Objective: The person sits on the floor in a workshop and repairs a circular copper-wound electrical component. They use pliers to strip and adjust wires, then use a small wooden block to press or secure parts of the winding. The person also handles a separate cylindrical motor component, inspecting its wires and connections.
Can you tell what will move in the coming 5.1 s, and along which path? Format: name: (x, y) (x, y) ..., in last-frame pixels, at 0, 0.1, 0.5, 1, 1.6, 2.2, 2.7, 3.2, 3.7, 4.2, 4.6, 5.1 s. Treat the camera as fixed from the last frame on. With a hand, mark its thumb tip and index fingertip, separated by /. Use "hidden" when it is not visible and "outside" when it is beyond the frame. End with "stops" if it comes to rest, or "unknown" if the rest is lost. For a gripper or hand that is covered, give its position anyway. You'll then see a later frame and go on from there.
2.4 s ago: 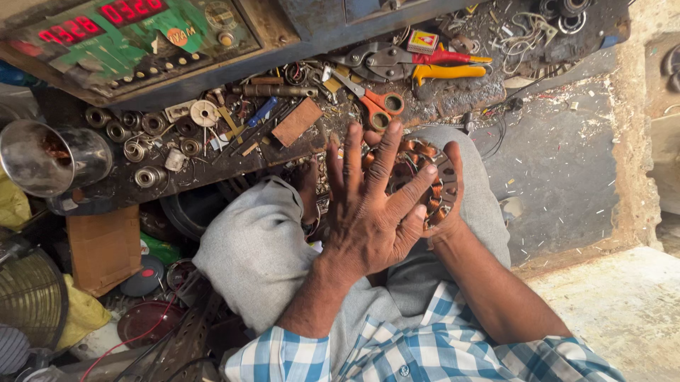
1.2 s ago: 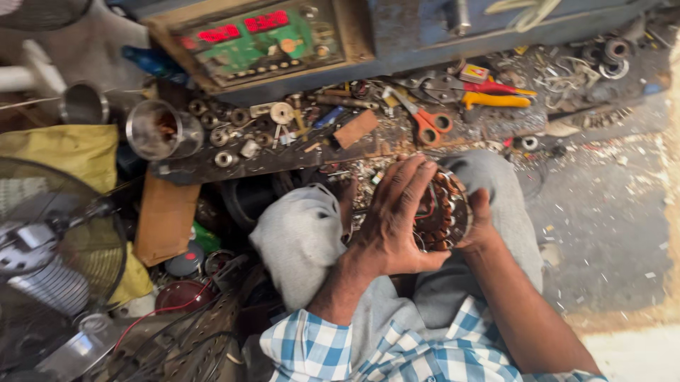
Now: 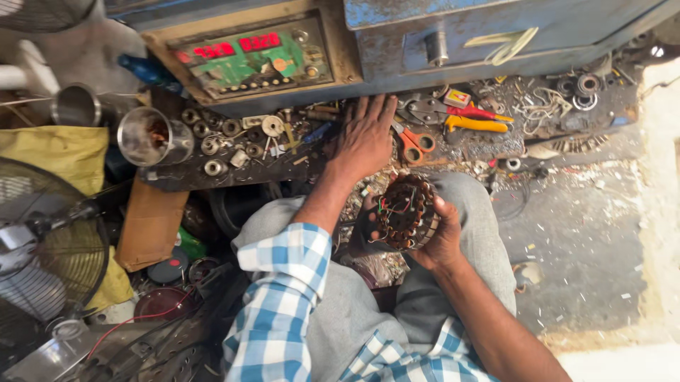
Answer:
round copper-wound stator: (409, 212) (403, 210) (400, 207) (413, 211) (451, 241) (450, 232) (445, 228) (469, 222) (434, 220) (431, 233) (471, 276) (460, 270)
small yellowish insulation strip: hidden hidden hidden hidden hidden hidden hidden hidden (440, 237) (392, 205) (357, 201) (362, 198)
left hand: (387, 132)/(390, 96) (379, 137)/(384, 104) (402, 159)/(399, 117) (426, 249)/(408, 160) (419, 203)/(402, 167) (416, 110)/(412, 99) unknown
right hand: (440, 199)/(399, 180) (434, 197)/(391, 183) (428, 201)/(383, 186) (448, 210)/(407, 178) (504, 237)/(439, 186) (499, 233)/(438, 181) (484, 232)/(434, 178) (521, 227)/(448, 173) (479, 246)/(429, 171) (465, 262)/(434, 176) (465, 324)/(480, 216) (440, 305)/(452, 236)

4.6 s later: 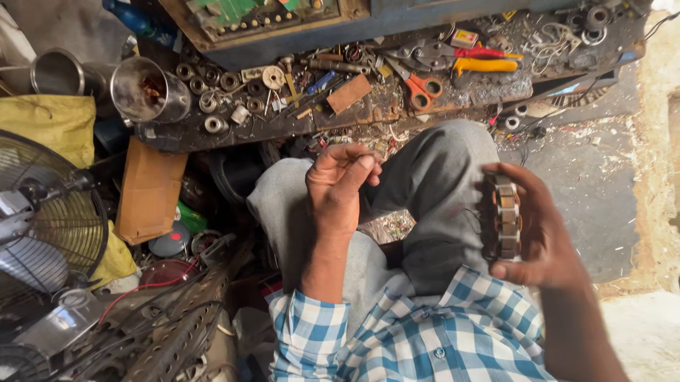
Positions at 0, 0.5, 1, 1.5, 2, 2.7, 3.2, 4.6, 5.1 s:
round copper-wound stator: (501, 221) (480, 225) (486, 227) stops
orange-handled scissors: (415, 85) (415, 85) (415, 85) (429, 119) (445, 159) (424, 205) (420, 204) (433, 195) (424, 201)
small yellowish insulation strip: (377, 159) (382, 156) (383, 155) hidden hidden (407, 157) (410, 156) (406, 139) (407, 153)
left hand: (367, 162)/(365, 153) (372, 158)/(372, 156) (381, 161)/(378, 144) (383, 158)/(381, 147) (395, 150)/(391, 144) (399, 160)/(391, 142) (405, 161)/(389, 138) (396, 152)/(392, 137) (398, 156)/(383, 137)
right hand: (495, 269)/(503, 166) (457, 264)/(469, 194) (436, 258)/(462, 180) (424, 111)/(423, 110) (448, 167)/(444, 128) (433, 230)/(423, 182) (427, 228)/(417, 185) (439, 219)/(430, 174) (434, 227)/(422, 181)

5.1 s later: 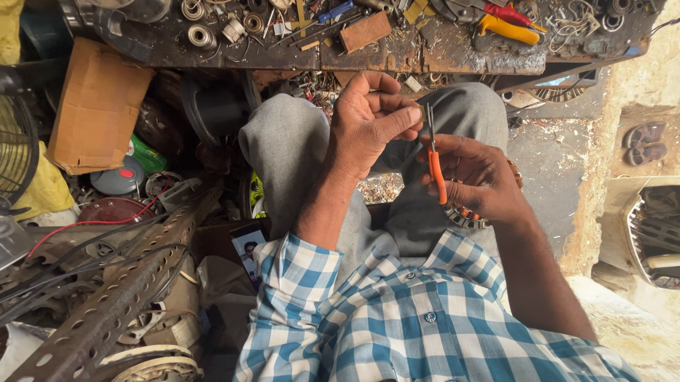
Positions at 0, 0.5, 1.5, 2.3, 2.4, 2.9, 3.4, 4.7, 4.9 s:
round copper-wound stator: (480, 191) (480, 191) (480, 191) (480, 191) (480, 191) (475, 191) (517, 215) (488, 205) (489, 206)
orange-handled scissors: (435, 161) (432, 163) (428, 163) (455, 50) (460, 32) (455, 35) (455, 35) hidden hidden
small yellowish insulation strip: (421, 108) (420, 111) (416, 113) (422, 113) (423, 113) (431, 119) (479, 206) (502, 236) (501, 237)
left hand: (412, 110)/(397, 88) (412, 111)/(392, 84) (412, 117)/(392, 90) (407, 119)/(407, 106) (412, 121)/(412, 110) (423, 122)/(425, 113) (465, 207)/(470, 198) (494, 238)/(492, 229) (494, 241)/(493, 231)
right hand: (436, 191)/(427, 143) (434, 194)/(427, 146) (430, 190)/(421, 146) (453, 34)/(464, 42) (457, 56)/(472, 34) (443, 235)/(464, 161) (530, 255)/(540, 163) (500, 252)/(510, 161) (500, 251)/(510, 161)

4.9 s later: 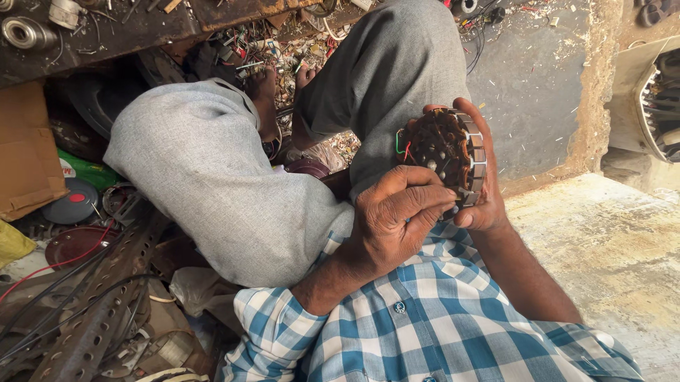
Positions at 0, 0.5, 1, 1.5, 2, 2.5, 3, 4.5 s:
round copper-wound stator: (443, 161) (442, 163) (440, 163) (436, 166) (437, 167) (468, 211) (458, 218) (457, 215)
small yellowish insulation strip: (459, 197) hidden hidden hidden hidden hidden (447, 241) hidden
left hand: (453, 204)/(449, 192) (446, 202)/(443, 193) (449, 200)/(445, 190) (442, 205)/(438, 196) (443, 210)/(439, 200) (443, 252)/(442, 241) (439, 251)/(442, 243) (451, 248)/(454, 243)
right hand: (457, 217)/(464, 99) (457, 223)/(461, 98) (452, 227)/(461, 100) (446, 229)/(458, 101) (447, 234)/(461, 108) (446, 272)/(494, 156) (458, 264)/(482, 168) (454, 269)/(482, 171)

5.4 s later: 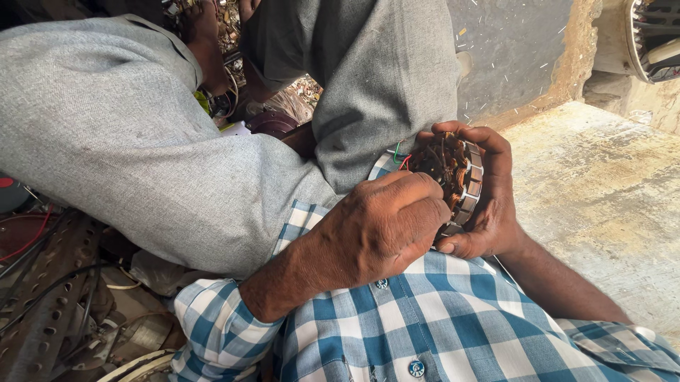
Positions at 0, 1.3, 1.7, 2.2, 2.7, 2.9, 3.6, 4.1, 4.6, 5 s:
round copper-wound stator: (444, 185) (439, 180) (439, 184) (436, 186) (436, 188) (437, 192) (434, 193) (435, 197) (439, 198) (440, 193)
small yellowish insulation strip: hidden hidden (429, 209) (429, 216) (429, 222) (430, 225) hidden hidden hidden hidden
left hand: (439, 227)/(444, 214) (432, 218)/(433, 210) (416, 213)/(416, 203) (424, 222)/(422, 210) (427, 227)/(426, 215) (424, 228)/(423, 217) (419, 225)/(414, 215) (422, 231)/(408, 220) (418, 228)/(412, 218) (425, 252)/(417, 216)
right hand: (443, 245)/(471, 129) (432, 242)/(469, 129) (432, 242)/(464, 129) (452, 223)/(462, 128) (445, 233)/(459, 133) (447, 236)/(458, 135) (443, 236)/(456, 140) (440, 241)/(456, 145) (447, 242)/(460, 146) (442, 228)/(457, 138)

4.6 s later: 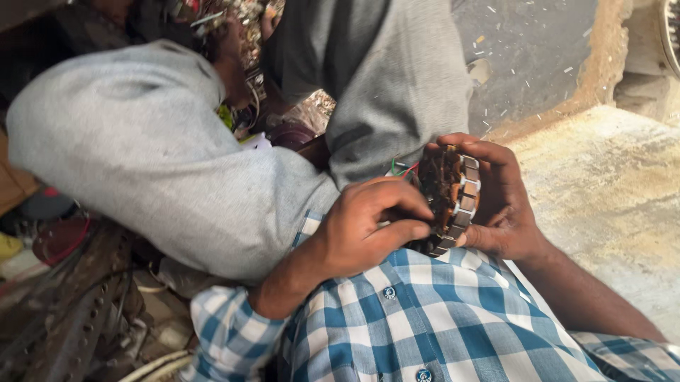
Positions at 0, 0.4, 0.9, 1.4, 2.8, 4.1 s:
left hand: (425, 229)/(419, 219) (432, 253)/(423, 217) (431, 248)/(424, 215) (432, 252)/(425, 220) (439, 265)/(430, 221) (447, 273)/(448, 240)
right hand: (454, 243)/(467, 147) (450, 229)/(464, 139) (447, 229)/(463, 141) (448, 233)/(467, 140) (461, 252)/(465, 139) (458, 255)/(463, 137)

